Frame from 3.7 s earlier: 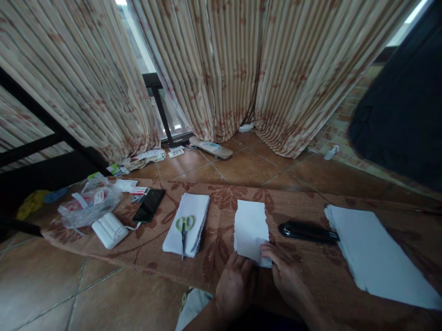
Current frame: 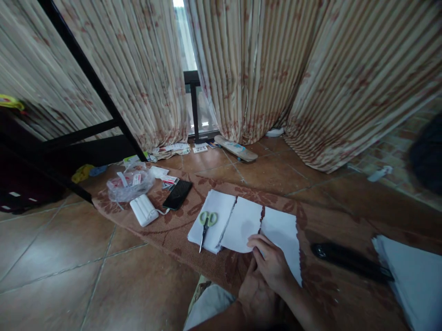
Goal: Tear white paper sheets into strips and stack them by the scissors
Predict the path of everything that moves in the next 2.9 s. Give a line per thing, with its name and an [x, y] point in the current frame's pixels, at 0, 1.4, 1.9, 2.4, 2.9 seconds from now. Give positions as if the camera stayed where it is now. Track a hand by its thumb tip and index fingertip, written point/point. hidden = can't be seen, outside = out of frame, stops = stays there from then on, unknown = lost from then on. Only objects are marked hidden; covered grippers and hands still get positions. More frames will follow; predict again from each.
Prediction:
bunch of torn white paper sheets: [243, 226] [280, 241] stops
right hand: [257, 247]/[247, 248] [303, 279]/[293, 274] [302, 280]/[291, 274] [306, 284]/[289, 269] [304, 286]/[287, 269]

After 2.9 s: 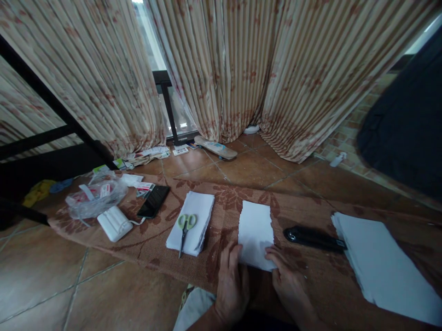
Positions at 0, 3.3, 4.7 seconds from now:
bunch of torn white paper sheets: [256, 234] [232, 228] [256, 233]
left hand: [239, 267]/[241, 247] [263, 276]/[263, 256] [261, 277]/[264, 273]
right hand: [279, 272]/[264, 259] [248, 252]/[241, 252] [277, 271]/[264, 263]

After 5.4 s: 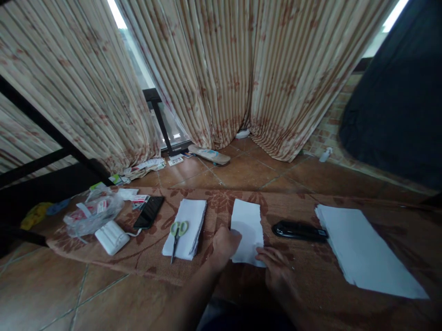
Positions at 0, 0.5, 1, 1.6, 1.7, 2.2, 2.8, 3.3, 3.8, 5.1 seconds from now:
bunch of torn white paper sheets: [247, 232] [250, 234] [249, 231] [244, 233] [244, 233] [244, 232] [241, 233] [240, 233] [238, 235] [214, 236]
left hand: [239, 236]/[233, 235] [241, 236]/[240, 233] [249, 235]/[249, 238] [248, 246]/[248, 240] [248, 246]/[248, 239] [240, 252]/[242, 249] [238, 258]/[239, 259] [240, 249]/[242, 244] [242, 250]/[243, 246] [220, 245]/[227, 253]
right hand: [269, 265]/[254, 258] [269, 266]/[255, 260] [271, 257]/[263, 243] [260, 236]/[255, 234] [260, 237]/[255, 234] [254, 241]/[247, 238] [249, 245]/[243, 239] [248, 244]/[243, 239] [250, 240]/[246, 240] [255, 237]/[253, 237]

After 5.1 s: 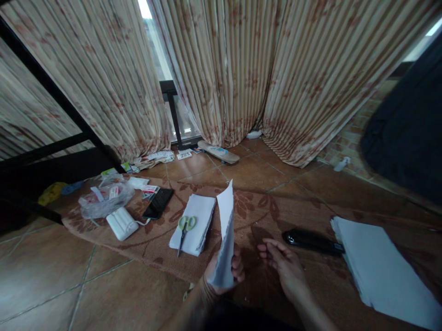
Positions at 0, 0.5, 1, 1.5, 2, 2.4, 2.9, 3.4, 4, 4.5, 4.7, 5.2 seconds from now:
bunch of torn white paper sheets: [225, 235] [153, 223] [143, 235] [171, 223] [227, 217] [229, 220] [228, 220] [234, 224] [237, 227] [242, 235] stops
green-handled scissors: [184, 229] [184, 229] [205, 238] [231, 249] [255, 282] [258, 282] [258, 281] [260, 280] [262, 282] [267, 275] [268, 275] [269, 272]
left hand: [232, 246]/[237, 255] [165, 239]/[165, 247] [147, 248]/[151, 251] [175, 235]/[177, 244] [228, 231]/[224, 242] [233, 235]/[229, 244] [232, 236]/[229, 244] [237, 240]/[235, 244] [241, 244]/[240, 243] [247, 254]/[245, 251] [248, 254]/[247, 250] [249, 256]/[246, 247]
right hand: [267, 242]/[264, 241] [225, 239]/[219, 239] [185, 229]/[179, 233] [229, 257]/[227, 243] [258, 287]/[249, 273] [261, 291]/[253, 272] [260, 292]/[253, 275] [261, 287]/[253, 273] [260, 287]/[255, 277] [266, 281]/[258, 268] [267, 281]/[259, 267] [268, 279]/[257, 261]

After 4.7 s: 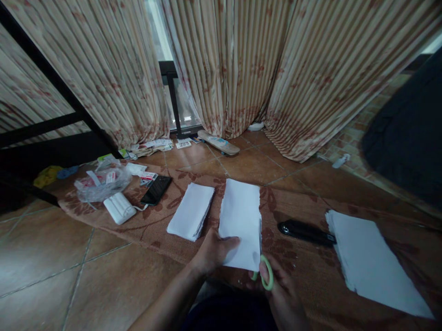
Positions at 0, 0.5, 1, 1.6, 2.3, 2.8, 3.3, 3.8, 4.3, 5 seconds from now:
bunch of torn white paper sheets: [240, 224] [240, 226] [240, 227] [243, 234] [240, 237] [241, 242] [239, 249] [215, 243] [211, 237] [206, 228]
green-handled scissors: [262, 260] [263, 258] [260, 257] [267, 246] [264, 241] [268, 237] [266, 234] [245, 195] [191, 208] [191, 208]
left hand: [245, 241]/[243, 238] [245, 242]/[243, 235] [245, 243]/[243, 237] [245, 249]/[247, 242] [242, 252]/[242, 235] [241, 258]/[242, 245] [239, 263]/[237, 243] [211, 256]/[210, 268] unknown
right hand: [261, 266]/[254, 253] [262, 264]/[253, 248] [258, 261]/[251, 248] [266, 253]/[260, 243] [262, 248]/[257, 235] [267, 243]/[257, 233] [263, 237]/[257, 226] [246, 199]/[245, 193] [208, 196]/[199, 197] [256, 265]/[253, 275]

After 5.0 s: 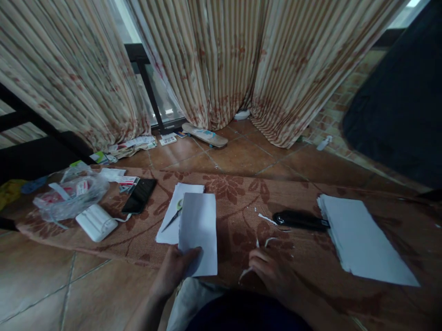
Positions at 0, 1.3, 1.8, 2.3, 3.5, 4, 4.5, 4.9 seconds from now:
bunch of torn white paper sheets: [198, 234] [235, 217] [239, 216] [255, 233] [270, 243] [268, 241] [267, 240] [257, 224]
thin white paper trimmings: [256, 257] [280, 239] hidden hidden outside outside hidden hidden
left hand: [204, 248]/[201, 254] [236, 231]/[232, 235] [242, 231]/[239, 231] [260, 249]/[254, 253] [269, 259]/[267, 258] unknown
right hand: [255, 263]/[252, 273] [288, 248]/[290, 238] [327, 302]/[320, 296] [308, 212]/[301, 209] [284, 199]/[285, 208] [285, 200]/[282, 204] [300, 194]/[295, 195] [281, 239]/[275, 241]

